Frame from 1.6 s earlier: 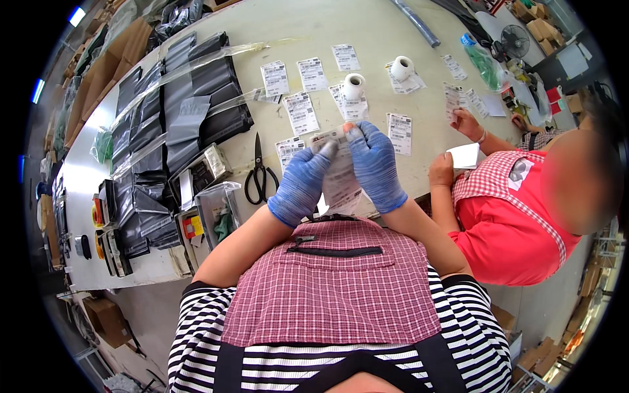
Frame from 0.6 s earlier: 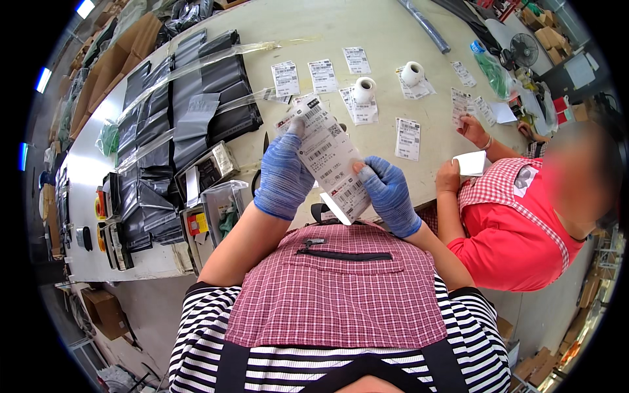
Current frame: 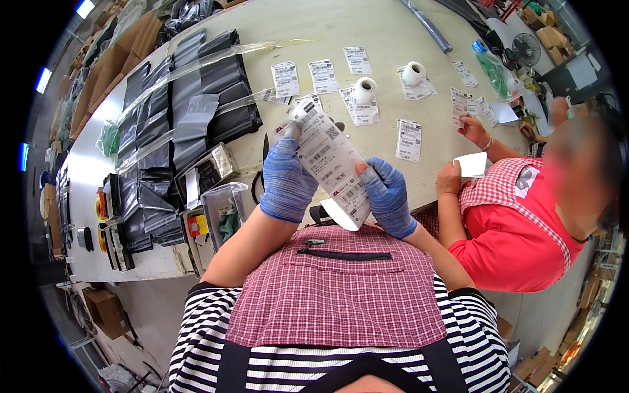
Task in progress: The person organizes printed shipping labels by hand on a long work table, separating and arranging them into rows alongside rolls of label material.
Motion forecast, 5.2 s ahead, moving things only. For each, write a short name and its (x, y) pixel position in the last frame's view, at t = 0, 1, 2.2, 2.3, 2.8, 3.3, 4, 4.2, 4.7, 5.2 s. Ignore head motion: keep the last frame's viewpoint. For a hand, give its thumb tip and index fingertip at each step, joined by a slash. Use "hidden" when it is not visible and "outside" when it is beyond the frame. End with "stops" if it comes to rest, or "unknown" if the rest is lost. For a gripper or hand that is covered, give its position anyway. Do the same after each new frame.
stack of separated shipping labels: (309, 140) (335, 111) (347, 144) (337, 134) (274, 176) (275, 172) (302, 172) (307, 170) (289, 152) (312, 149)
folded strip of shipping labels: (336, 173) (384, 159) (389, 141) (389, 141) (327, 164) (293, 159) (325, 170) (339, 167) (360, 159) (333, 156)
white printed shipping label: hidden (362, 110) (429, 96) stops
left hand: (290, 118)/(309, 112) (316, 92)/(331, 90) (346, 127)/(348, 128) (329, 123)/(331, 119) (258, 161)/(267, 158) (260, 155)/(275, 152) (288, 145)/(313, 141) (290, 145)/(314, 142) (273, 137)/(286, 129) (307, 129)/(327, 129)
right hand: (362, 167)/(357, 172) (373, 143)/(366, 143) (432, 114)/(440, 113) (447, 115)/(452, 111) (335, 170)/(338, 176) (340, 175)/(335, 174) (359, 175)/(357, 176) (371, 171)/(368, 174) (383, 165)/(378, 166) (358, 169)/(358, 172)

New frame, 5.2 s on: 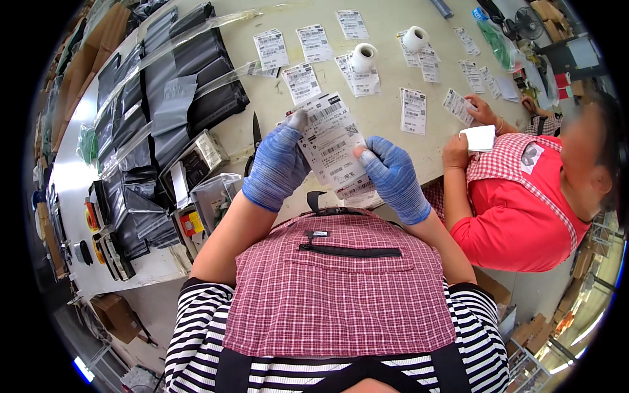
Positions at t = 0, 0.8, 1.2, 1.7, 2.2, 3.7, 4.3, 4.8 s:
stack of separated shipping labels: (307, 133) (294, 129) (280, 116) (300, 120) (286, 123) (316, 160) (289, 160) (294, 156)
folded strip of shipping labels: (336, 147) (327, 156) (366, 179) (352, 171) (363, 171) (350, 143) (328, 155) (322, 166)
white printed shipping label: hidden hidden hidden (322, 125) (330, 112) (435, 72) stops
left hand: (299, 112)/(321, 108) (285, 107)/(302, 102) (253, 100)/(266, 93) (279, 102)/(296, 94) (261, 104)/(277, 97) (304, 145)/(309, 139) (271, 127)/(292, 124) (285, 126)/(301, 120)
right hand: (360, 152)/(360, 154) (357, 151)/(356, 161) (374, 146)/(368, 153) (355, 141)/(352, 141) (371, 136)/(367, 138) (430, 83)/(426, 82) (353, 161)/(344, 159) (347, 168)/(342, 176)

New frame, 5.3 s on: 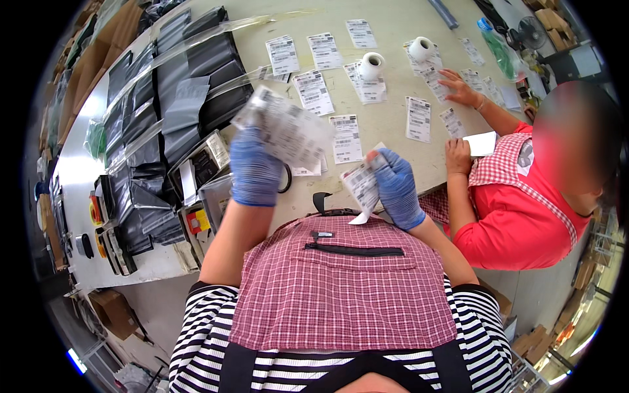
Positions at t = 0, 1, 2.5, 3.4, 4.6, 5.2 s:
stack of separated shipping labels: (283, 128) (323, 157) (318, 120) (322, 117) (314, 102) (325, 107)
folded strip of shipping labels: (363, 184) (350, 150) (375, 172) (377, 169) (372, 135) (372, 127)
left hand: (262, 111)/(273, 105) (313, 126)/(324, 129) (295, 99)/(311, 101) (300, 98)/(314, 100) (294, 92)/(311, 93) (305, 102)/(309, 97)
right hand: (371, 153)/(364, 162) (360, 118)/(360, 125) (365, 136)/(362, 141) (367, 135)/(362, 139) (378, 116)/(376, 122) (386, 135)/(385, 136)

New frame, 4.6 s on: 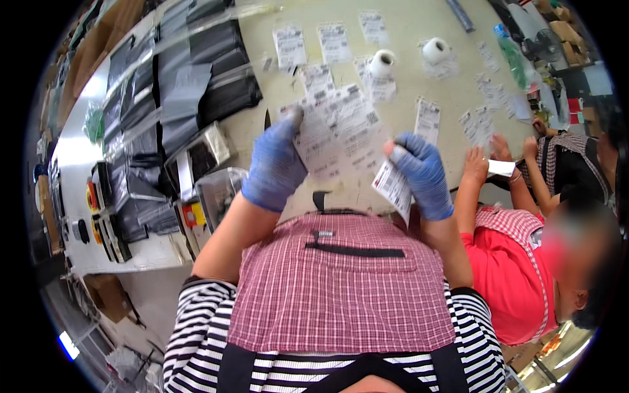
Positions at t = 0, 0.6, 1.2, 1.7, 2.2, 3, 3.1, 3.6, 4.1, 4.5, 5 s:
stack of separated shipping labels: (316, 140) (329, 135) (336, 125) (300, 104) (301, 72) (367, 30) stops
folded strip of shipping labels: (378, 169) (395, 146) (388, 135) (381, 129) (381, 124) (386, 120) (386, 120) (390, 118) (405, 125) (404, 126) (392, 114)
left hand: (296, 114)/(316, 111) (309, 120)/(315, 110) (323, 115)/(324, 113) (288, 96)/(291, 98) (287, 67)/(287, 70) (358, 21)/(354, 18) (353, 27)/(344, 13) (351, 90)/(351, 94) (375, 130)/(371, 139) (379, 138)/(378, 145) (364, 119)/(363, 127)
right hand: (388, 150)/(385, 154) (394, 159)/(393, 159) (397, 155)/(396, 155) (396, 152)/(396, 153) (394, 155)/(394, 156) (393, 157)/(394, 158) (393, 156)/(394, 156) (394, 150)/(394, 150) (423, 111)/(425, 107) (416, 107)/(417, 102) (403, 130)/(393, 131)

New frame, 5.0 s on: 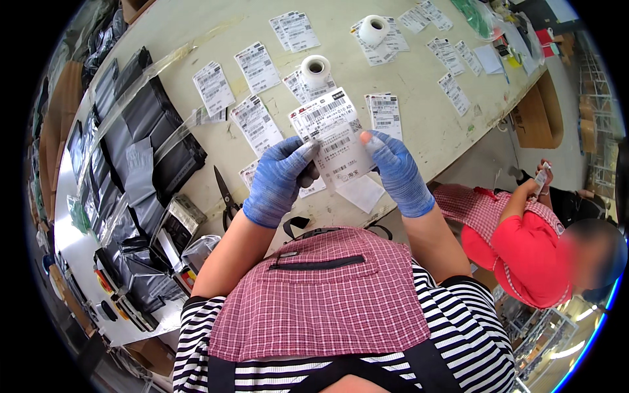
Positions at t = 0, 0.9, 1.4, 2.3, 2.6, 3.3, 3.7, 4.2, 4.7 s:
folded strip of shipping labels: (334, 138) (339, 26) (303, 34) stops
single white shipping label: (361, 192) (361, 192) (361, 192) (350, 184) (328, 240) (300, 251) (319, 253) (317, 243) (336, 203)
left hand: (312, 142)/(316, 150) (260, 132)/(269, 123) (215, 154)/(222, 146) (250, 211)/(256, 195) (307, 249)/(313, 233) (288, 268)/(292, 248) (294, 266)/(297, 254) (295, 263)/(298, 251) (254, 238)/(253, 228)
right hand: (365, 138)/(354, 140) (362, 40)/(358, 40) (320, 36)/(328, 35) (356, 194)/(360, 187) (358, 233)/(350, 227) (371, 252)/(357, 224) (344, 258)/(340, 251) (345, 242)/(339, 236) (354, 206)/(353, 204)

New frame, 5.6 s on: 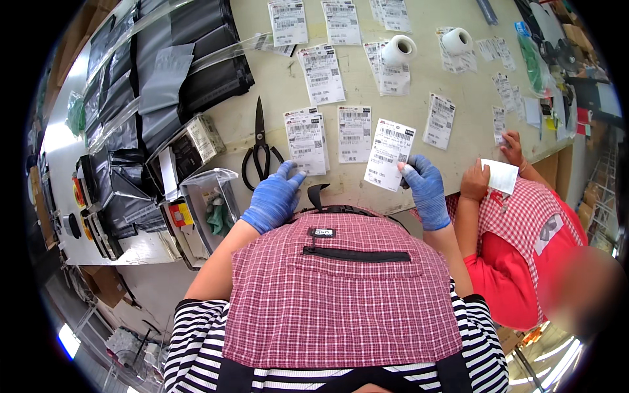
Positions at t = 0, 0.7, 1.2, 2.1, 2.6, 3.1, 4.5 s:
single white shipping label: (389, 155) (382, 143) (375, 138) (352, 143) (361, 148) (388, 134) (479, 135)
left hand: (296, 192)/(302, 174) (292, 171)/(297, 154) (297, 163)/(303, 142) (338, 155)/(338, 151) (347, 157)/(343, 160) (347, 160)/(344, 163) (305, 148)/(303, 152)
right hand: (403, 163)/(400, 164) (395, 151)/(392, 154) (390, 146)/(387, 148) (375, 153)/(371, 151) (383, 151)/(378, 147) (410, 142)/(406, 140) (492, 131)/(492, 129)

